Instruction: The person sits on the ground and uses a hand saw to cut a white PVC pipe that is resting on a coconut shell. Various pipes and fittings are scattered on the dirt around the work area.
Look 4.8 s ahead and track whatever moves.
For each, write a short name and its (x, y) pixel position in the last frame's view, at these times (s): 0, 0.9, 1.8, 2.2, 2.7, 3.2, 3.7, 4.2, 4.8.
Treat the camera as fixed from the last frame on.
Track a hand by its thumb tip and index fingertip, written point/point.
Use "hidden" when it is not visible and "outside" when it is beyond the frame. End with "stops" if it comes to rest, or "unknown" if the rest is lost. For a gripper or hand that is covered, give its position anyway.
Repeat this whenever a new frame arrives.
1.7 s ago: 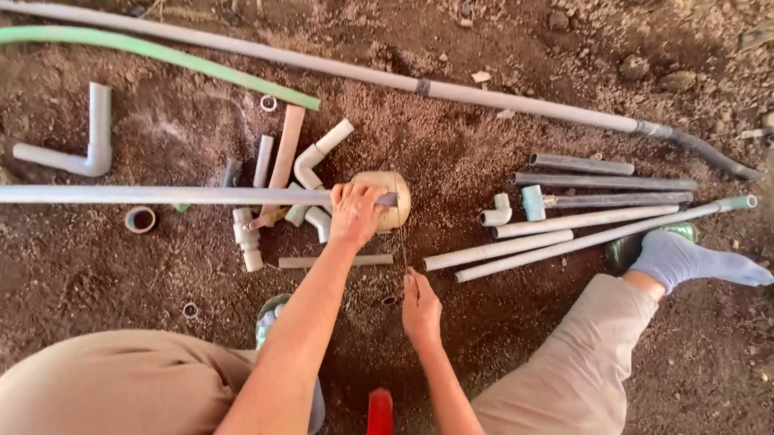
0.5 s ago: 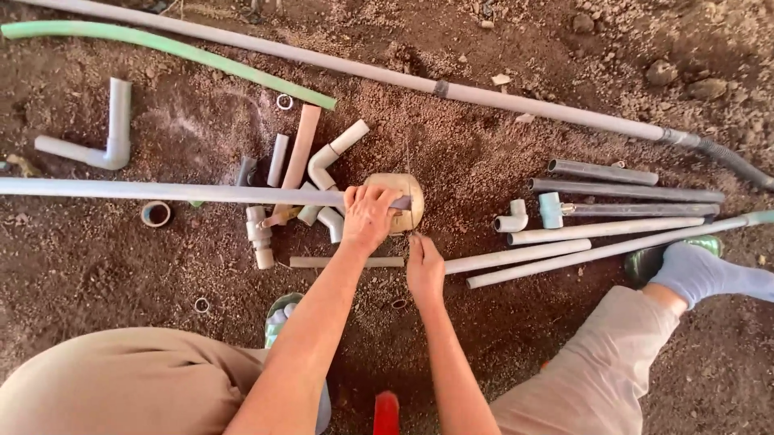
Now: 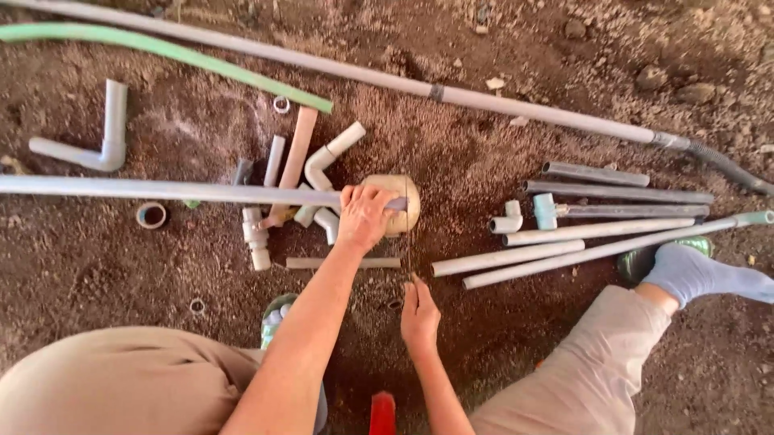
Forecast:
thin hacksaw blade: (409, 234) (407, 235) (410, 231) (408, 191) (410, 236) (411, 236) (410, 233) (406, 178) (411, 220)
left hand: (395, 210)/(397, 199) (395, 210)/(393, 200) (395, 210)/(397, 197) (393, 214)/(393, 201) (395, 210)/(397, 194) (387, 213)/(389, 203) (381, 219)/(388, 197) (382, 205)/(388, 199) (390, 209)/(390, 200)
right hand: (414, 287)/(415, 277) (412, 284)/(414, 274) (414, 284)/(416, 275) (410, 232)/(412, 231) (412, 289)/(415, 279) (416, 293)/(418, 275) (416, 292)/(417, 276) (408, 225)/(410, 217) (418, 270)/(416, 261)

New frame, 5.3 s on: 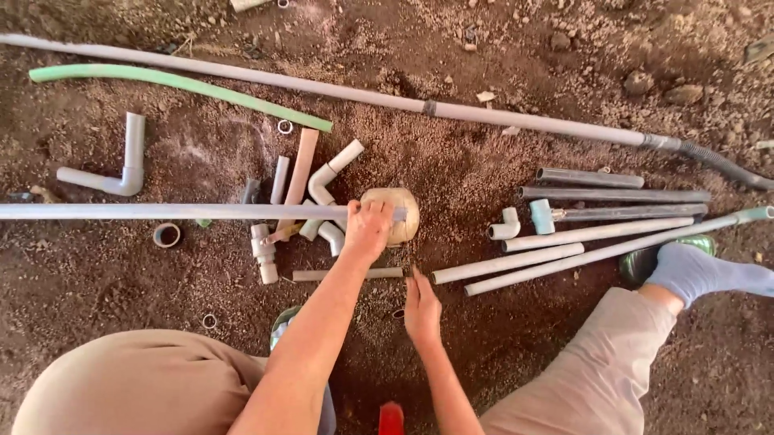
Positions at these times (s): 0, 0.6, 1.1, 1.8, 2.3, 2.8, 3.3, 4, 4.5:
thin hacksaw blade: (409, 231) (405, 196) (410, 241) (409, 238) (409, 209) (406, 198) (411, 242) (406, 205) (410, 225)
left hand: (390, 224)/(389, 210) (389, 219)/(391, 208) (394, 227)/(398, 217) (389, 228)/(392, 195) stops
right hand: (412, 281)/(413, 269) (409, 237)/(411, 230) (412, 294)/(415, 282) (415, 291)/(417, 278) (409, 253)/(415, 244) (409, 248)/(414, 239) (415, 293)/(418, 281) (408, 249)/(410, 243) (416, 276)/(413, 265)

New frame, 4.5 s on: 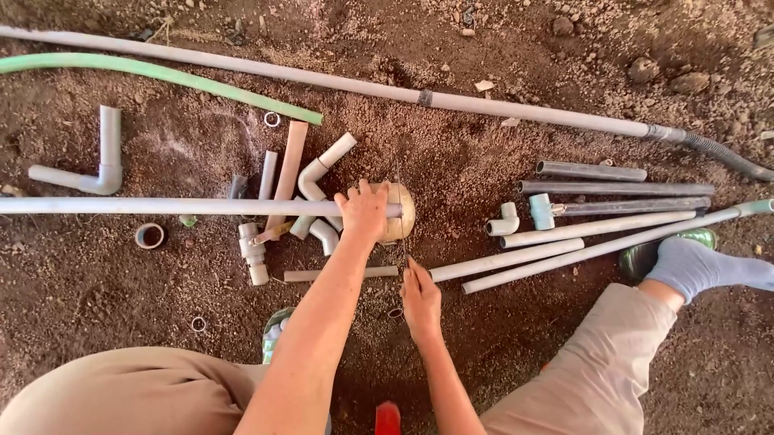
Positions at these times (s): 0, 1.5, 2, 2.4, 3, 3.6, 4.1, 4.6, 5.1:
thin hacksaw blade: (404, 220) (399, 194) (401, 207) (400, 203) (397, 189) (395, 182) (398, 223) (403, 229) (402, 231)
left hand: (373, 214)/(385, 187) (379, 208)/(386, 190) (381, 199)/(383, 194) (380, 196)/(380, 196) (381, 189)/(379, 192) (386, 184)/(377, 191) (379, 187)/(376, 192) (372, 224)/(375, 199) (367, 215)/(372, 209)
right hand: (410, 273)/(408, 261) (409, 239)/(407, 230) (410, 254)/(409, 245) (404, 250)/(407, 241) (404, 233)/(405, 227) (404, 225)/(401, 220) (403, 271)/(405, 263) (419, 279)/(415, 271) (415, 283)/(417, 273)

